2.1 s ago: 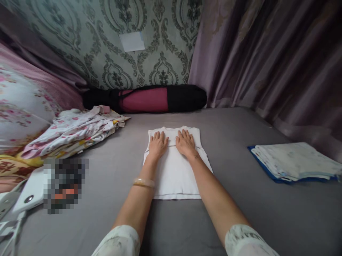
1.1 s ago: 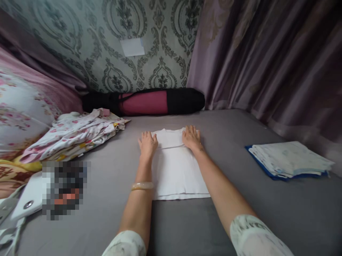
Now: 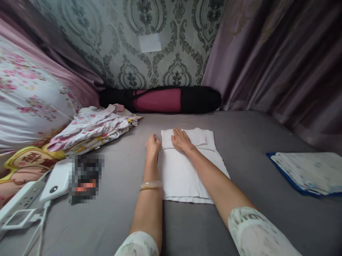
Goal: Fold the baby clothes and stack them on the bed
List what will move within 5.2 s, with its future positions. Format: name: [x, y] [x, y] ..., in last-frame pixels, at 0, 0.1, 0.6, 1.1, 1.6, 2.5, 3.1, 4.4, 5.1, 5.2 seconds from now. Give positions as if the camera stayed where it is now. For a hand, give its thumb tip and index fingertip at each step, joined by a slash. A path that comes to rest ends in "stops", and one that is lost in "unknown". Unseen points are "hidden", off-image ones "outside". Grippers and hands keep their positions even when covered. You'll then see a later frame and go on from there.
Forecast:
white baby shirt: [190, 164] [190, 164] [190, 164] [190, 164] [190, 164] [190, 164] [191, 165] [189, 141] stops
left hand: [156, 138]/[155, 134] [156, 138]/[155, 134] [155, 137]/[155, 133] [171, 137]/[172, 131] [177, 141]/[174, 136] [169, 186]/[172, 175] [154, 194]/[163, 193] [164, 132]/[165, 131] stops
right hand: [172, 136]/[174, 129] [172, 136]/[174, 130] [159, 137]/[161, 131] [184, 133]/[188, 129] [197, 138]/[198, 131] [230, 200]/[219, 185] [239, 200]/[228, 199] [213, 132]/[212, 131] stops

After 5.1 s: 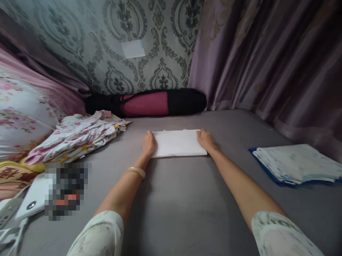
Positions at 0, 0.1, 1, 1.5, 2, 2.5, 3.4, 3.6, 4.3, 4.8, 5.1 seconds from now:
left hand: [153, 137]/[153, 134] [153, 137]/[153, 135] [161, 134]/[157, 133] [172, 141]/[172, 136] [171, 140]/[165, 135] [161, 139]/[155, 136] [155, 141]/[155, 140] [153, 142]/[154, 141] [151, 141]/[153, 140] [148, 140]/[150, 137] [147, 141]/[147, 136]
right hand: [198, 132]/[200, 133] [198, 132]/[200, 133] [198, 131]/[201, 130] [175, 142]/[173, 136] [179, 139]/[181, 133] [190, 137]/[195, 132] [185, 134]/[189, 130] [180, 137]/[183, 132] [170, 140]/[172, 133] unknown

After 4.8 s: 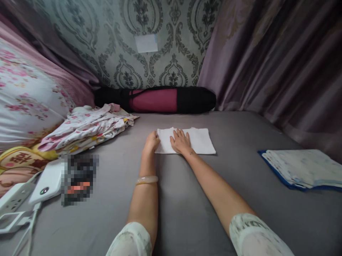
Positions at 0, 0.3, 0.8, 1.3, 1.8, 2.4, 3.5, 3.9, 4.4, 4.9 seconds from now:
left hand: [157, 136]/[158, 134] [155, 137]/[155, 132] [150, 135]/[151, 132] [149, 134]/[150, 131] [164, 129]/[165, 125] [180, 138]/[178, 132] [170, 135]/[164, 132] [168, 135]/[161, 133] [161, 135]/[163, 132] unknown

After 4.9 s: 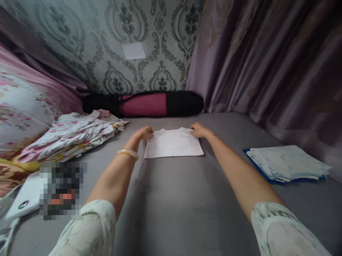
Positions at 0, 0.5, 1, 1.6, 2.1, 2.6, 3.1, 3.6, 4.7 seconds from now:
white baby shirt: [173, 143] [175, 131] [177, 160] stops
right hand: [192, 132]/[189, 131] [202, 124]/[198, 121] [208, 164]/[201, 162] [194, 159]/[186, 154] [177, 156]/[174, 147] [182, 152]/[184, 145] [190, 150]/[195, 144] [191, 151]/[194, 144] [180, 155]/[182, 146]

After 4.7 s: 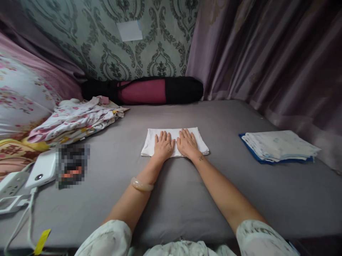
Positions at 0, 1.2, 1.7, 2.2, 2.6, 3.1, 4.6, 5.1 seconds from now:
left hand: [174, 140]/[169, 134] [144, 126]/[147, 124] [132, 126]/[137, 124] [143, 125]/[147, 123] [167, 138]/[167, 132] unknown
right hand: [178, 138]/[180, 131] [160, 137]/[163, 130] [152, 138]/[155, 131] [151, 137]/[153, 130] [169, 138]/[168, 131] [173, 139]/[174, 132] [198, 135]/[196, 135] unknown

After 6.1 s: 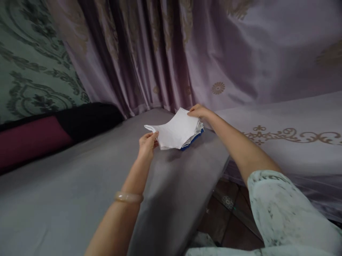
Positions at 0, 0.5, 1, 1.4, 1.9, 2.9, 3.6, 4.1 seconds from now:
white baby shirt: [175, 131] [184, 123] [182, 125] [182, 127] [179, 128] [49, 215] stops
left hand: [159, 132]/[157, 134] [174, 129]/[171, 131] [172, 135]/[171, 138] [177, 137]/[174, 140] [178, 139]/[176, 143] [140, 171]/[137, 176] outside unknown
right hand: [188, 115]/[188, 115] [195, 109]/[193, 108] [195, 112]/[195, 111] [195, 117]/[195, 117] [196, 120]/[197, 118] unknown

